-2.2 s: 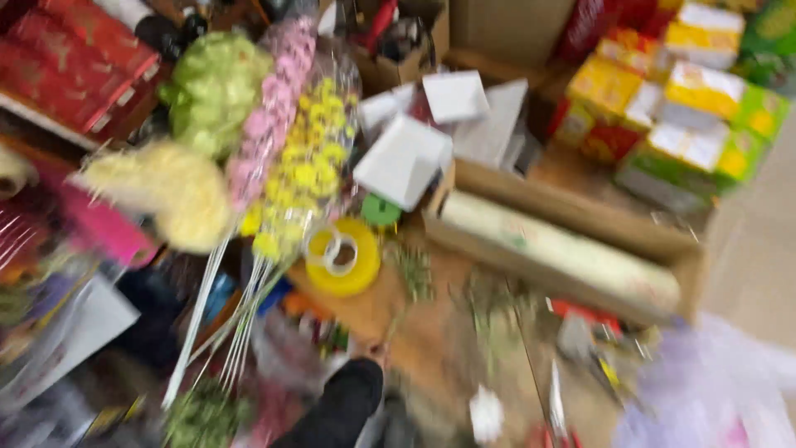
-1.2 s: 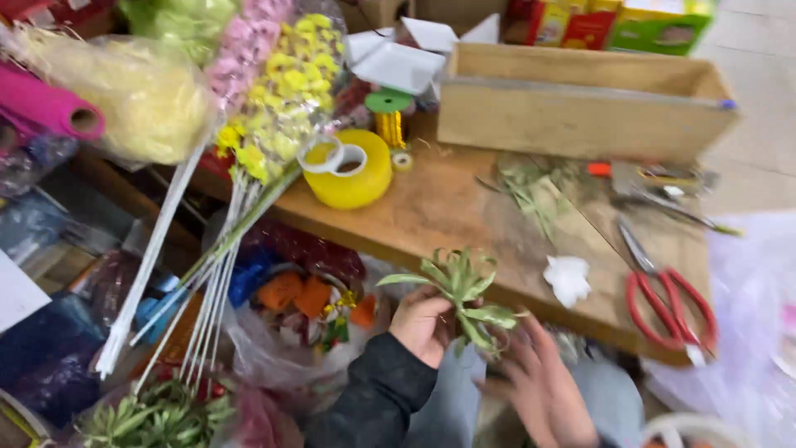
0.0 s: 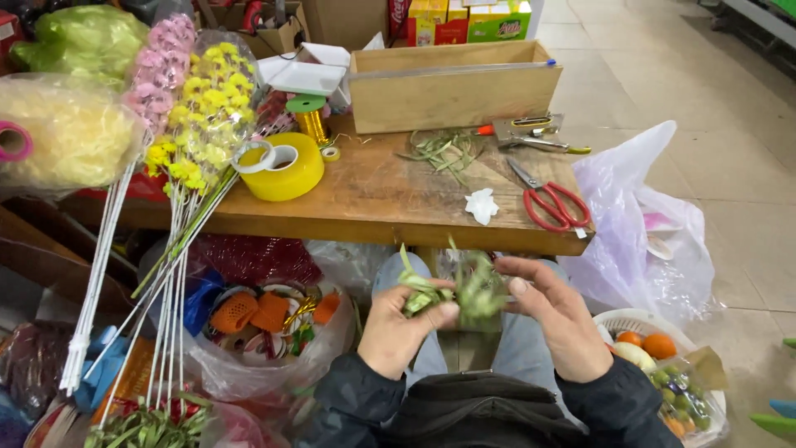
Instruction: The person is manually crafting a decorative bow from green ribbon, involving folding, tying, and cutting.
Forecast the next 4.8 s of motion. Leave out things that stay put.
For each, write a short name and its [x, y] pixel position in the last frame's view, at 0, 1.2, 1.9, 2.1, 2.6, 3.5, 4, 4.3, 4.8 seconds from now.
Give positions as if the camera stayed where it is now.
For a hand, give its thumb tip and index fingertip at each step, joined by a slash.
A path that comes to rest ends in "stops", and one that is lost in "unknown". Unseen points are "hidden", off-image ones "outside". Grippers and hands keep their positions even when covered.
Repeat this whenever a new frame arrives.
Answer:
green ribbon bow: [463, 294] [469, 311] [463, 303] [469, 308] [454, 311] [472, 298] [498, 297] [461, 302] [484, 311]
left hand: [453, 309]/[451, 282] [461, 318]/[462, 310] [464, 320]/[460, 303] [452, 318]/[453, 312] [456, 316]/[457, 309] [453, 317]/[454, 305] [472, 320]/[467, 305] [441, 304]/[443, 304] [453, 316]/[452, 301]
right hand: [508, 288]/[494, 263] [494, 299]/[491, 292] [479, 316]/[477, 300] [484, 314]/[482, 303] [493, 314]/[479, 299] [499, 303]/[503, 274] [510, 299]/[505, 292] [531, 302]/[509, 269] [499, 309]/[493, 301]

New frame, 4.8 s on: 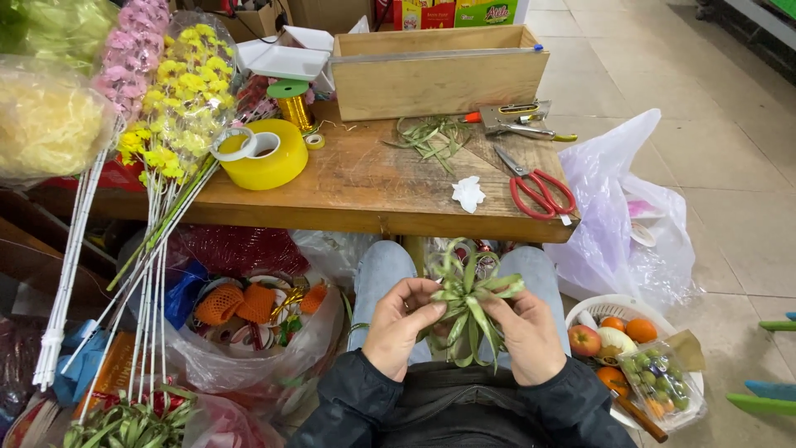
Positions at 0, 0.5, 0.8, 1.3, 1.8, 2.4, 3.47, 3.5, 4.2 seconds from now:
green ribbon bow: [469, 299] [459, 309] [459, 304] [495, 269] [462, 252] [372, 218] [372, 243] [371, 244] [368, 250]
red-handled scissors: [531, 183] [531, 183] [531, 183] [531, 183] [531, 183] [524, 179] [433, 278] [432, 279] [461, 260]
left hand: [439, 303]/[437, 289] [472, 320]/[446, 275] [424, 287]/[427, 292] [416, 321]/[419, 308] [426, 300]/[440, 288] [370, 239]/[364, 200] [389, 248]/[373, 186] [389, 249]/[374, 187] [382, 263]/[366, 203]
right hand: [484, 296]/[478, 288] [474, 300]/[468, 292] [473, 296]/[472, 292] [511, 267]/[508, 264] [473, 229]/[469, 232] [515, 189]/[532, 183] [466, 295]/[429, 298] [465, 295]/[428, 297] [484, 285]/[459, 285]

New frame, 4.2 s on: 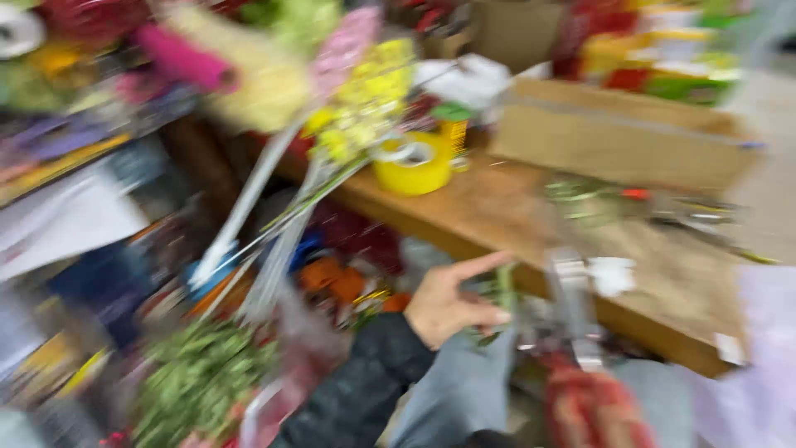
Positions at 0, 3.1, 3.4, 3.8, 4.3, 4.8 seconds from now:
red-handled scissors: [585, 355] [682, 308] stops
long green ribbon strip: hidden [552, 373] [538, 370] [549, 384] [563, 401] [591, 415]
right hand: [596, 391]/[562, 375] [577, 398]/[583, 424] [567, 395]/[561, 406] unknown

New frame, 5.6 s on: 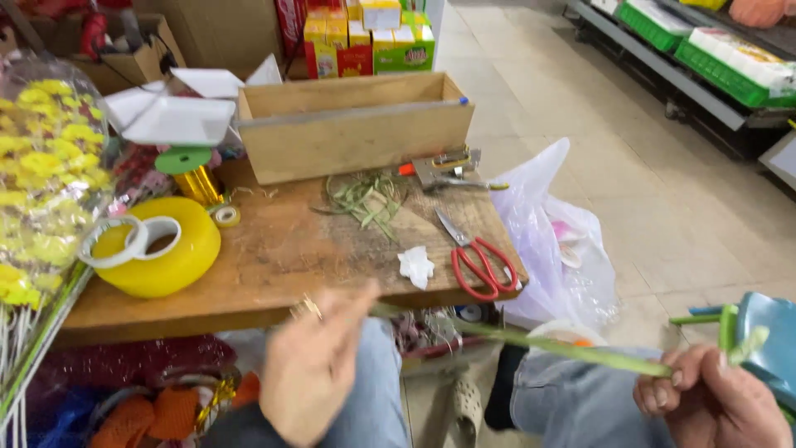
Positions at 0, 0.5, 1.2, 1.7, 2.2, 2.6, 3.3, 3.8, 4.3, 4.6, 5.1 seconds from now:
long green ribbon strip: [572, 352] [430, 99] [445, 162] [427, 164] [432, 170] [443, 181] [442, 191] [421, 173] [433, 156] [425, 171] [440, 187]
left hand: [354, 322]/[377, 288] [405, 84]/[422, 42] [413, 181]/[406, 156] [391, 177]/[398, 167] [412, 192]/[413, 193] [390, 187]/[394, 187] [436, 202]/[439, 203] [424, 186]/[420, 185] [429, 160]/[421, 160] [426, 173]/[420, 173] [443, 196]/[440, 194]
right hand: [717, 350]/[684, 377] [483, 119]/[445, 111] [489, 163]/[474, 151] [476, 162]/[462, 156] [449, 182]/[449, 177] [446, 188]/[443, 179] [442, 182]/[446, 184] [446, 179]/[442, 172] [453, 173]/[451, 181] [447, 179]/[432, 184] [441, 182]/[447, 189]

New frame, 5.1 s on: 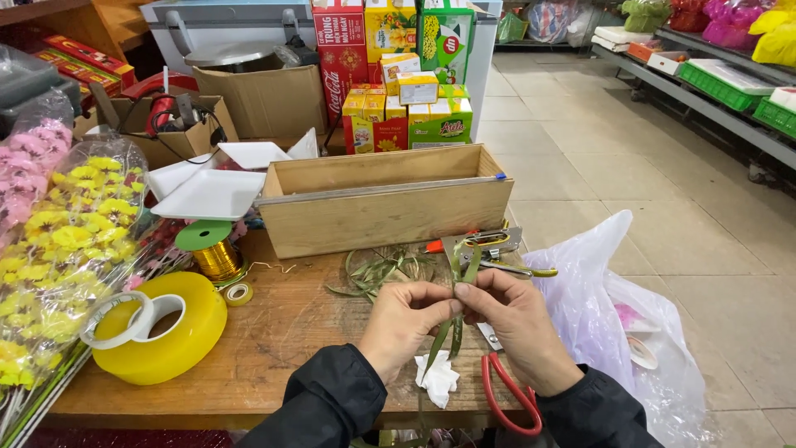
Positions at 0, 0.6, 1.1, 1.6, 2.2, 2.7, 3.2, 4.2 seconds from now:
long green ribbon strip: [458, 294] [461, 292] [453, 288] [457, 295] [507, 274] [611, 288] [406, 410] [497, 295]
left hand: [462, 304]/[459, 300] [461, 310]/[466, 302] [458, 303]/[457, 276] [460, 308]/[463, 283] [467, 352]/[465, 298] [354, 268]/[353, 280] [371, 274]/[366, 242] [453, 366]/[454, 354]
right hand: [459, 288]/[465, 297] [464, 283]/[468, 297] [462, 288]/[453, 288] [462, 294]/[447, 289] [511, 264]/[503, 266] [620, 276]/[618, 275] [429, 437]/outside [492, 318]/[495, 324]

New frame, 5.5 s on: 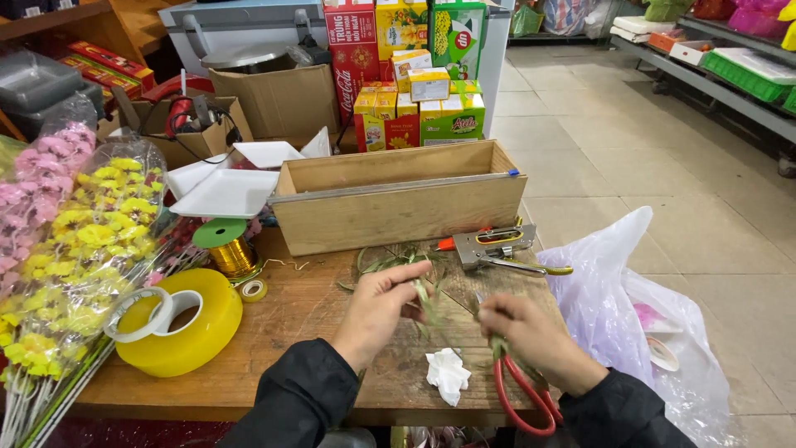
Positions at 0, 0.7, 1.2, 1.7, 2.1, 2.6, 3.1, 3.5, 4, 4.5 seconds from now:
long green ribbon strip: [491, 333] [478, 304] [482, 306] [480, 309] [474, 310] [470, 311] [472, 306] [484, 309] [493, 307] [498, 307]
left hand: [415, 286]/[431, 262] [431, 289]/[425, 285] [443, 298]/[442, 281] [450, 309]/[453, 281] [456, 317]/[464, 280] [460, 321]/[465, 280] [461, 320]/[465, 277] [443, 316]/[447, 277] [434, 340]/[438, 342] [420, 302]/[424, 298]
right hand: [481, 315]/[482, 330] [476, 301]/[475, 308] [478, 300]/[477, 302] [474, 301]/[476, 305] [466, 306]/[471, 312] [464, 306]/[465, 310] [464, 306]/[467, 295] [474, 307]/[481, 315] [486, 298]/[481, 297] [487, 300]/[490, 304]

